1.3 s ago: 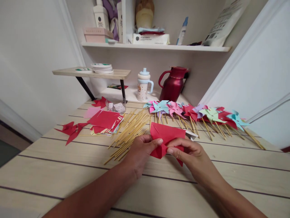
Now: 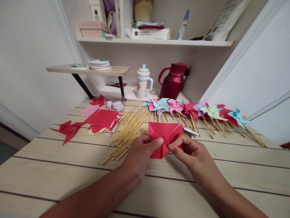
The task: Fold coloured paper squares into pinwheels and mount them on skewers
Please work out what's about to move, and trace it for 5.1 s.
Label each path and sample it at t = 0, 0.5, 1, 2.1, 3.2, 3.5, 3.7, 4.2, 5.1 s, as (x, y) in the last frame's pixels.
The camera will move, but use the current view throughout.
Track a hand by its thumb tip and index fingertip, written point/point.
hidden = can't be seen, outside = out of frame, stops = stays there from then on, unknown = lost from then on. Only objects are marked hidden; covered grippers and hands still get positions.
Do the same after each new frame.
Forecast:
red paper pinwheel: (165, 138) (168, 137) (173, 144) (174, 119) (164, 126) (160, 125) (160, 125) (160, 124) (160, 127)
left hand: (165, 138)/(164, 138) (162, 140)/(162, 142) (171, 142)/(170, 141) unknown
right hand: (169, 145)/(176, 153) (183, 138)/(189, 120) (174, 144)/(173, 145) (175, 120)/(171, 119) (170, 122)/(167, 120) (176, 120)/(180, 108) (173, 125)/(172, 121) (170, 134)/(167, 130) (166, 131)/(167, 136)

